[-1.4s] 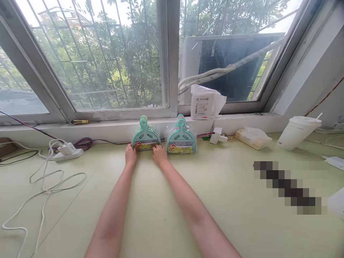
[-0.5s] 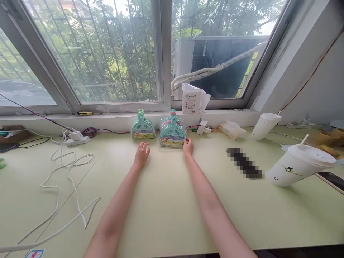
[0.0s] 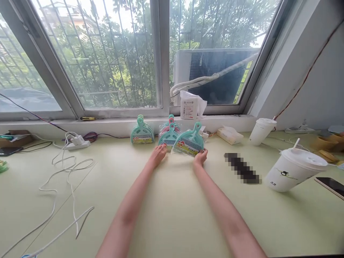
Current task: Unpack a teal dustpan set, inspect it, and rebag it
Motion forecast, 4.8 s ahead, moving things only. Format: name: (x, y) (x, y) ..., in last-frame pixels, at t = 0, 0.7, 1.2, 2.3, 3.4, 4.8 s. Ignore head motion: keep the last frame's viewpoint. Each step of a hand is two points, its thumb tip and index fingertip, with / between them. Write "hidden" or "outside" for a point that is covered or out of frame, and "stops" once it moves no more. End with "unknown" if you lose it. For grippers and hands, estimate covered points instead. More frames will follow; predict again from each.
teal dustpan: (190, 141) (202, 150) (198, 155) (172, 158) (183, 162) (166, 171)
small teal hand brush: (191, 139) (202, 148) (198, 153) (171, 157) (181, 160) (201, 181)
colorful paper label: (187, 149) (201, 158) (200, 164) (180, 167) (188, 167) (237, 165)
clear plastic bag: (189, 143) (202, 152) (198, 157) (175, 160) (124, 165) (124, 165)
left hand: (164, 154)/(170, 152) (173, 139)/(175, 138) (178, 147)/(178, 150) (168, 172)/(163, 159) (164, 160)/(167, 158) (155, 164)/(156, 166)
right hand: (203, 152)/(202, 149) (217, 156)/(217, 155) (215, 158)/(214, 157) (186, 164)/(186, 163) (192, 166)/(194, 164) (204, 166)/(203, 170)

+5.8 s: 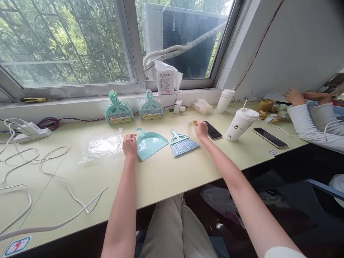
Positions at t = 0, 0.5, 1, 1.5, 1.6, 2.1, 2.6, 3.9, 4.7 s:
teal dustpan: (150, 144) (149, 144) (150, 144) (167, 144) (170, 145) (170, 143) (166, 145) (156, 137) (150, 134)
small teal hand brush: (182, 143) (182, 143) (179, 143) (171, 142) (167, 141) (167, 140) (165, 143) (156, 135) (149, 132)
colorful paper label: (195, 124) (188, 123) (188, 123) (188, 123) (188, 123) (188, 123) (188, 123) (188, 123) (180, 137)
left hand: (133, 136)/(137, 136) (132, 137)/(136, 136) (135, 140)/(137, 141) (159, 143)/(159, 146) (166, 145)/(164, 147) (155, 144)/(158, 139) (151, 144)/(156, 143) (153, 138)/(151, 138) (142, 134)/(143, 133)
right hand: (196, 124)/(193, 122) (195, 125)/(198, 121) (174, 140)/(175, 135) (169, 139)/(168, 134) (167, 139)/(165, 134) (165, 141)/(164, 137) (161, 142)/(160, 140) (166, 127)/(165, 126) (185, 134)/(186, 130)

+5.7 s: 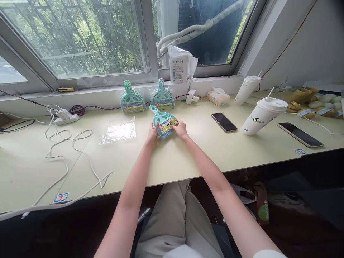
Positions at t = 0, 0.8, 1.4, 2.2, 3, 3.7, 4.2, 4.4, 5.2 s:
teal dustpan: (164, 123) (165, 121) (165, 120) (165, 120) (165, 120) (164, 119) (168, 119) (171, 118) (168, 125)
small teal hand brush: (163, 120) (164, 119) (164, 118) (164, 117) (164, 118) (163, 118) (167, 117) (170, 116) (166, 123)
colorful paper label: (168, 125) (170, 126) (170, 126) (170, 125) (170, 125) (169, 125) (172, 124) (175, 123) (173, 127)
clear plastic bag: (119, 131) (119, 131) (119, 131) (119, 131) (119, 131) (119, 131) (122, 130) (151, 131) (139, 128)
left hand: (158, 121)/(159, 121) (164, 127)/(158, 119) (163, 126)/(156, 117) (163, 125)/(156, 117) (163, 126)/(157, 118) (163, 126)/(157, 118) (142, 131)/(142, 126) (148, 133)/(149, 132) (152, 130)/(154, 127)
right hand: (170, 126)/(171, 122) (175, 122)/(182, 119) (172, 125)/(172, 122) (172, 124)/(173, 123) (171, 124)/(171, 124) (170, 125)/(171, 124) (173, 123)/(174, 122) (176, 122)/(176, 121) (174, 126)/(174, 125)

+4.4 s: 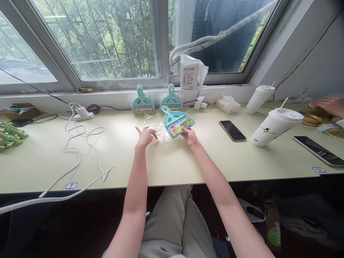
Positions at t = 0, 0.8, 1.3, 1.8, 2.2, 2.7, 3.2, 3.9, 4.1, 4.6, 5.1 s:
teal dustpan: (177, 122) (174, 128) (173, 134) (167, 135) (172, 125) (173, 125) (173, 124) (175, 119) (179, 118) (176, 119) (174, 118)
small teal hand brush: (176, 120) (172, 127) (172, 132) (165, 135) (171, 124) (171, 124) (171, 122) (174, 117) (177, 115) (175, 117) (174, 117)
colorful paper label: (181, 127) (179, 131) (179, 135) (173, 137) (175, 130) (178, 129) (177, 130) (178, 127) (180, 125) (179, 126) (177, 128)
clear plastic bag: (157, 133) (146, 129) (143, 127) (146, 122) (153, 110) (151, 109) (163, 106) (167, 108) (172, 107) (171, 110) (172, 112)
left hand: (154, 134)/(155, 134) (158, 132)/(160, 130) (148, 135)/(153, 132) (149, 130)/(153, 122) (150, 120)/(133, 117) (151, 124)/(149, 118) (162, 123)/(163, 118) (167, 124)/(171, 121) (173, 128)/(176, 124) (173, 128)/(169, 120) (171, 128)/(167, 119)
right hand: (182, 127)/(183, 125) (180, 131)/(180, 129) (179, 133)/(178, 131) (174, 135)/(173, 133) (175, 129)/(177, 128) (178, 128)/(178, 126) (176, 127)/(177, 126) (178, 126)/(179, 125) (181, 124)/(182, 123) (180, 125)/(180, 124) (188, 122)/(185, 122)

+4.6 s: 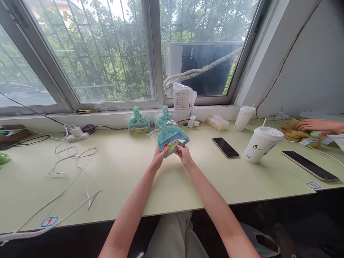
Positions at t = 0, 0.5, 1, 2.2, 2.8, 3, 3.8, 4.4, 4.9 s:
colorful paper label: (175, 145) (173, 147) (174, 146) (173, 143) (173, 144) (174, 144) (173, 145) (168, 147) (172, 149)
clear plastic bag: (167, 130) (167, 132) (169, 134) (168, 134) (169, 138) (169, 138) (168, 140) (164, 142) (168, 143)
left hand: (168, 148)/(165, 139) (167, 147)/(163, 138) (168, 149)/(164, 139) (167, 149)/(167, 143) (166, 150)/(167, 144) (167, 150)/(168, 145) (166, 150)/(166, 144) (161, 151)/(163, 146) (164, 155)/(166, 151)
right hand: (175, 144)/(176, 143) (183, 141)/(181, 141) (184, 140)/(181, 141) (176, 146)/(178, 142) (177, 146)/(179, 143) (178, 146)/(180, 142) (178, 146)/(178, 143) (182, 143)/(179, 142) (182, 144)/(181, 142)

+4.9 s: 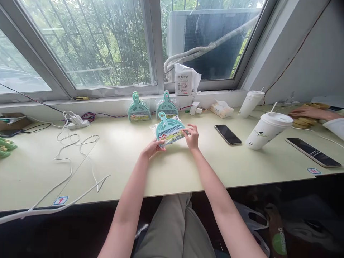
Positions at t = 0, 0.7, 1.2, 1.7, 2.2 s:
teal dustpan: (170, 130) (175, 127) (165, 128) (137, 115) (136, 112)
small teal hand brush: (169, 128) (175, 125) (165, 126) (137, 113) (136, 110)
colorful paper label: (173, 136) (175, 135) (166, 135) (139, 122) (137, 118)
clear plastic bag: (169, 130) (175, 128) (165, 129) (138, 115) (136, 113)
left hand: (165, 142)/(167, 139) (167, 137)/(168, 136) (154, 136)/(155, 135) (130, 124)/(131, 123) (128, 119)/(125, 116)
right hand: (183, 131)/(182, 129) (185, 133)/(188, 131) (177, 134)/(179, 131) (151, 123)/(148, 120) (148, 118)/(147, 110)

